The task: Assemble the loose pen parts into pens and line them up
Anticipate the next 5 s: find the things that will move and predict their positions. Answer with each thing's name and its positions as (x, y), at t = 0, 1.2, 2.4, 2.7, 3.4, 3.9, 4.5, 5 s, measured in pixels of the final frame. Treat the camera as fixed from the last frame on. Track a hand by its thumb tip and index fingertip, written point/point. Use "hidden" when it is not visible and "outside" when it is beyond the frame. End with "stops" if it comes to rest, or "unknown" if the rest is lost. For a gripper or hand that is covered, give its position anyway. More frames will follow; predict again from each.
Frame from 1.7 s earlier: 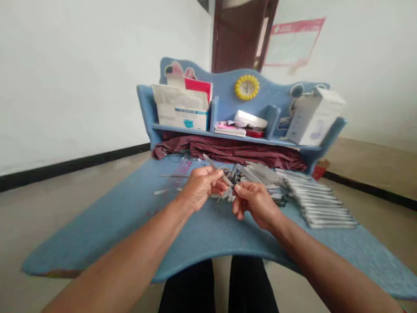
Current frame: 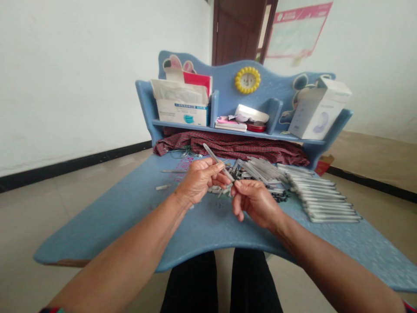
translucent gray pen with black tip: (220, 163) (220, 163) (223, 165) (221, 164) (218, 167) (224, 177) (234, 183) (233, 185)
left hand: (226, 167)/(225, 171) (227, 167)/(227, 170) (229, 169)/(229, 174) (227, 166)/(226, 173) (226, 170)/(222, 175) (230, 177)/(224, 187) (238, 189)/(230, 198) (238, 187)/(235, 198)
right hand: (234, 182)/(232, 196) (236, 182)/(231, 198) (236, 188)/(233, 203) (241, 173)/(228, 193) (240, 188)/(242, 194) (237, 201)/(240, 205) (257, 163)/(259, 167) (254, 171)/(255, 173)

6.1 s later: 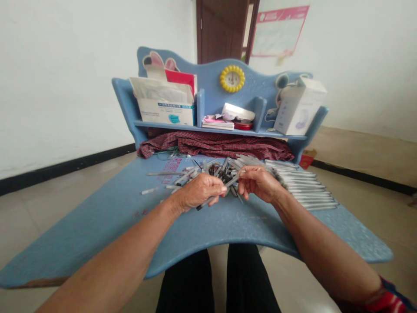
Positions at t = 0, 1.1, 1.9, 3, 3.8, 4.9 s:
translucent gray pen with black tip: (224, 187) (255, 160) hidden hidden hidden hidden
translucent gray pen with black tip: hidden hidden hidden hidden (208, 170) (195, 166)
left hand: (228, 190)/(223, 199) (223, 174)/(220, 188) (229, 184)/(221, 194) (225, 183)/(215, 196) (215, 169)/(212, 175) (199, 163)/(199, 170)
right hand: (240, 177)/(240, 180) (251, 158)/(254, 167) (297, 169)/(291, 172) (254, 177)/(256, 176) (222, 183)/(232, 194) (245, 210)/(249, 219)

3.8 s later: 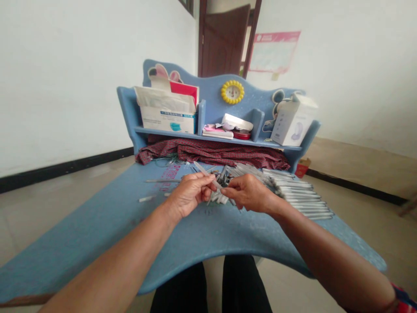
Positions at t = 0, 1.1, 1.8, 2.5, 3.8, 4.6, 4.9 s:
translucent gray pen with black tip: (210, 178) (197, 174) (208, 181) (208, 174) (208, 179) stops
left hand: (216, 178)/(214, 183) (201, 171)/(200, 178) (211, 176)/(212, 183) (206, 170)/(209, 176) (212, 175)/(213, 184) stops
right hand: (223, 191)/(233, 203) (246, 220)/(249, 229) (230, 197)/(234, 206) (247, 197)/(245, 196) (217, 197)/(221, 186) (219, 200)/(221, 190) (219, 191)/(225, 187)

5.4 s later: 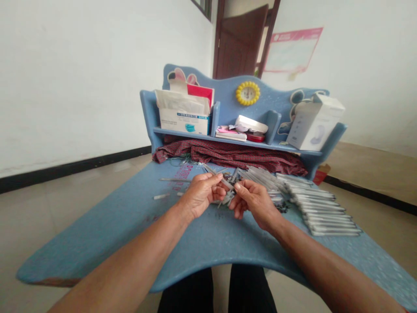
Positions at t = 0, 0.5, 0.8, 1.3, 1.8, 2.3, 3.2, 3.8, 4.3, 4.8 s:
translucent gray pen with black tip: (218, 177) (217, 177) (217, 177) (218, 177) (219, 177) (222, 176) (223, 176) (225, 178) (226, 177) (237, 171)
left hand: (223, 177)/(224, 183) (222, 177)/(224, 183) (222, 177)/(223, 181) (224, 178)/(224, 183) (226, 178)/(225, 183) (230, 178)/(228, 180) (231, 180)/(232, 179) (234, 184)/(233, 184) (230, 183)/(230, 184) (220, 197)/(219, 199)
right hand: (235, 184)/(236, 193) (231, 190)/(231, 201) (231, 193)/(234, 195) (232, 192)/(237, 193) (234, 188)/(237, 197) (239, 189)/(239, 199) (244, 188)/(243, 200) (239, 194)/(245, 204) (242, 193)/(246, 204) (248, 184)/(253, 195)

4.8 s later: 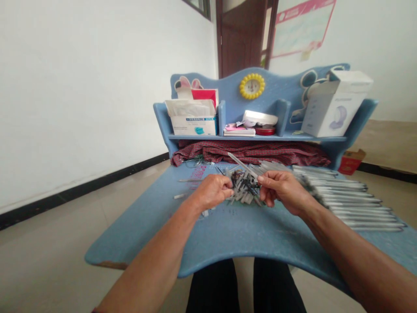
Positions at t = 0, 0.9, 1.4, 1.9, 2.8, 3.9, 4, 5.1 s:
translucent gray pen with black tip: (244, 167) (244, 168) (244, 170) (240, 177) (240, 182) (234, 173) (241, 172) (335, 184)
left hand: (232, 193)/(231, 195) (244, 202)/(244, 197) (233, 182)/(231, 183) (218, 169)/(218, 165) (220, 171)/(219, 171) (227, 168)/(225, 166) (231, 170)/(231, 165) (244, 187)/(244, 185)
right hand: (256, 179)/(263, 189) (255, 177)/(262, 188) (255, 181)/(263, 190) (257, 185)/(264, 195) (251, 190)/(257, 197) (247, 186)/(244, 187) unknown

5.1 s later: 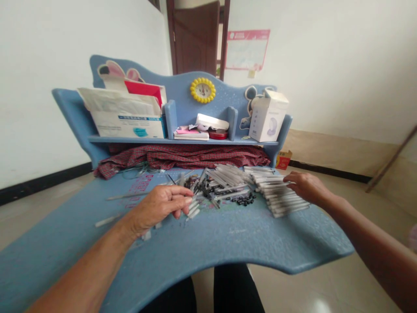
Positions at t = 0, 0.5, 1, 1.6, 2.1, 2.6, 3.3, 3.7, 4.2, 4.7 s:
translucent pen barrel: hidden hidden hidden (190, 187) (178, 189) (178, 192) (175, 181) hidden hidden hidden
left hand: (193, 200)/(195, 198) (191, 201)/(193, 199) (190, 202)/(192, 200) (191, 191)/(196, 207) (179, 185)/(179, 188) (182, 188)/(183, 191) (176, 188)/(178, 191) (173, 188)/(176, 188) (174, 190)/(176, 193) (183, 195)/(185, 196)
right hand: (288, 184)/(283, 184) (239, 200)/(241, 203) unknown

